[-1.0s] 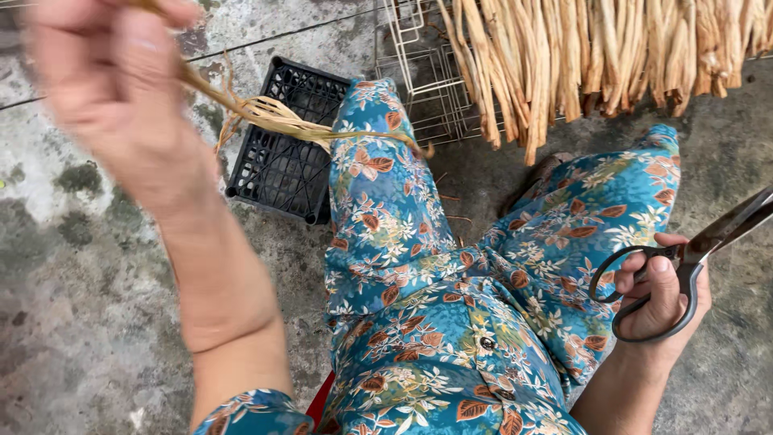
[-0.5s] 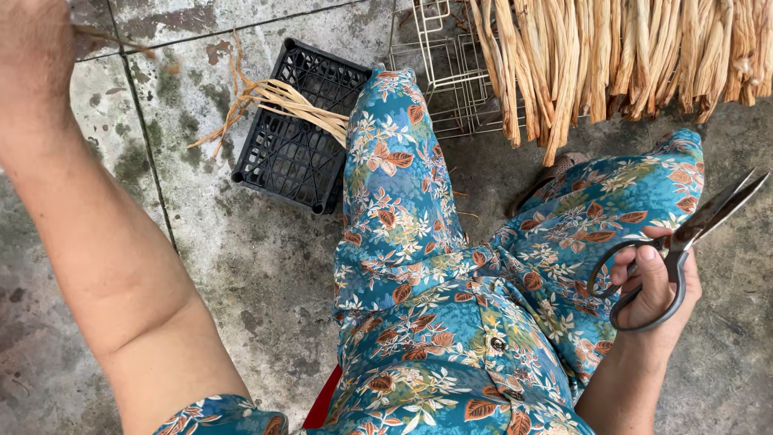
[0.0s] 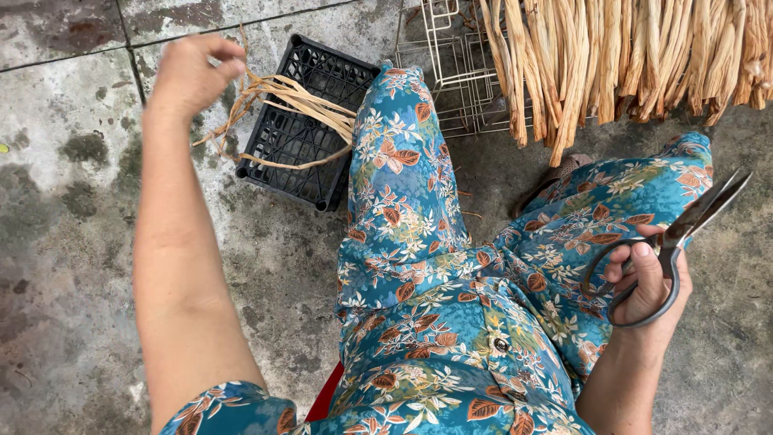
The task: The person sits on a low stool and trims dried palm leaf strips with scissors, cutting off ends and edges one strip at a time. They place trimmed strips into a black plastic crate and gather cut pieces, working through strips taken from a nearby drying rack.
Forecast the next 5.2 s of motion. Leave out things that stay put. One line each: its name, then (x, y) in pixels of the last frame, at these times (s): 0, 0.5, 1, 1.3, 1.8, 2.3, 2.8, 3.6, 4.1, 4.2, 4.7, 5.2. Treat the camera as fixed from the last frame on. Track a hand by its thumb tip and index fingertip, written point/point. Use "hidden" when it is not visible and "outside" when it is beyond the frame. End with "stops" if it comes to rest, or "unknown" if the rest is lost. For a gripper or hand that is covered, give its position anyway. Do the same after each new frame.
dark metal scissors: (670, 239) (640, 228) (638, 231) (636, 228) (639, 230) (633, 229) (630, 230) (619, 240) (623, 263) (620, 264) (620, 264) (602, 276)
dried palm leaf strip: (290, 166) (282, 162) (296, 120) stops
left hand: (245, 71)/(242, 59) (342, 172)/(324, 139) (343, 74)/(332, 51) (481, 85)/(491, 72) (486, 74)/(498, 65) (489, 81)/(499, 63) (518, 86)/(523, 75) (578, 194)/(595, 160) (594, 231)/(595, 212) (593, 232)/(592, 217) (584, 228)/(589, 217) (592, 228)/(594, 219)
right hand: (641, 244)/(644, 233) (619, 228)/(623, 215) (614, 230)/(617, 216) (615, 230)/(618, 217) (615, 232)/(620, 218) (609, 229)/(613, 215) (608, 229)/(612, 215) (580, 253)/(609, 217) (559, 305)/(630, 236) (556, 304)/(628, 238) (552, 301)/(628, 238) (553, 292)/(603, 246)

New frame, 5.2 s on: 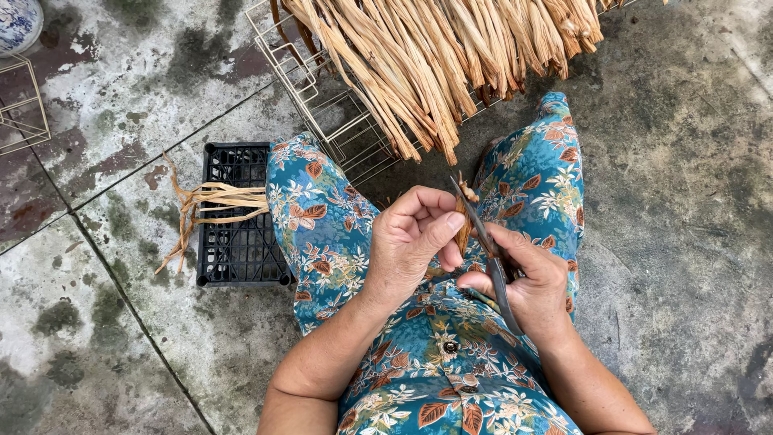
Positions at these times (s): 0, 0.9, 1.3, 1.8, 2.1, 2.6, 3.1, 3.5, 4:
dark metal scissors: (490, 251) (508, 231) (660, 253) (739, 284) (734, 258) (592, 255) (481, 230) (494, 250) (493, 293)
dried palm leaf strip: (463, 230) (481, 250) (520, 269) (494, 229) (443, 256) (428, 295) (413, 288) (368, 266) (341, 256)
left hand: (453, 218)/(457, 208) (477, 238)/(480, 227) (478, 247)/(512, 265) (284, 184)/(296, 169) (280, 180)/(291, 155) (405, 210)/(412, 184) (427, 229)/(433, 208) (361, 192)/(378, 185) (268, 181)/(284, 163)
right hand: (459, 281)/(481, 226) (471, 263)/(491, 221) (599, 274)/(622, 245) outside/(760, 278) (717, 230)/(739, 227) (554, 258)/(585, 205) (461, 274)/(477, 218) (480, 281)/(483, 243) (487, 317)/(475, 292)

